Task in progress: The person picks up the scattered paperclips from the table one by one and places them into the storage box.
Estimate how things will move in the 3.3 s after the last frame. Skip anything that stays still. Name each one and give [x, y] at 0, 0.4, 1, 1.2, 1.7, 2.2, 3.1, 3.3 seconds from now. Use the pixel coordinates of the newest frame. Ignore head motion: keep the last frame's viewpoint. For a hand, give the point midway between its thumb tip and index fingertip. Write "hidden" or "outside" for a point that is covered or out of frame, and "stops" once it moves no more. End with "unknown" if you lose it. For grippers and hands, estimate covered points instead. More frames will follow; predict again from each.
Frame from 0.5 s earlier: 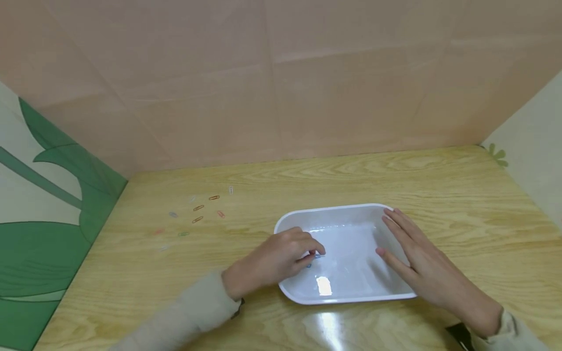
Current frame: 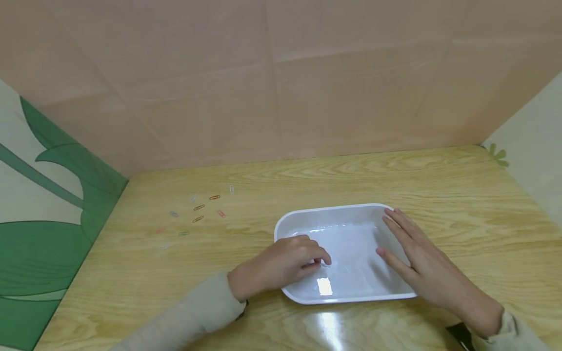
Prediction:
white paperclip: [325, 265] [324, 270] [321, 274] stops
left hand: [334, 265] [330, 269] [330, 270] [330, 269] [331, 263] [320, 245] [282, 216] [276, 213]

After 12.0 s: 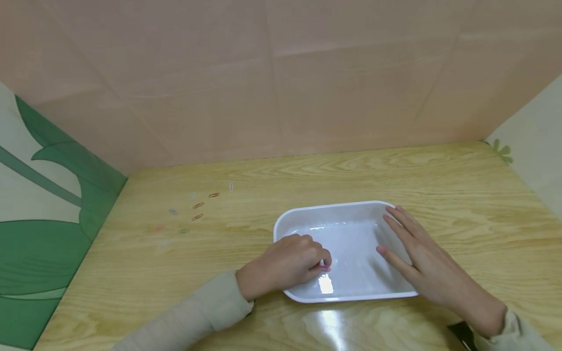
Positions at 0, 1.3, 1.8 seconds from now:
left hand: [336, 270] [326, 248] [306, 238]

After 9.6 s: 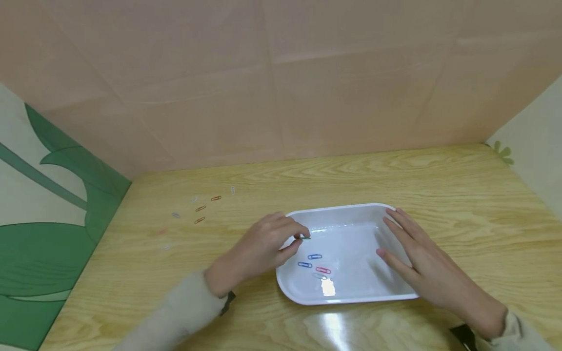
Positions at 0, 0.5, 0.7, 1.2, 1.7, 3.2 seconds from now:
green paperclip: [305, 238] [317, 241] [322, 243] [324, 244] [321, 247] [321, 248]
left hand: [314, 240] [328, 243] [332, 245] [333, 245] [329, 248] [304, 232]

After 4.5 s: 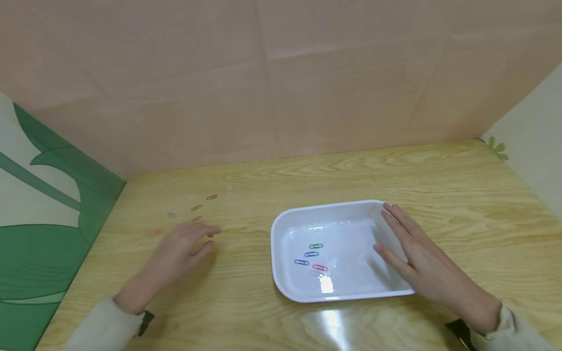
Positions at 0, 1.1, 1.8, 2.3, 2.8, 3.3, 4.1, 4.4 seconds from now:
white paperclip: hidden hidden hidden hidden [163, 247] [164, 248] [179, 242] [190, 240]
left hand: [226, 238] [190, 244] [177, 250] [174, 251] [172, 253] [174, 251] [190, 245] [201, 242]

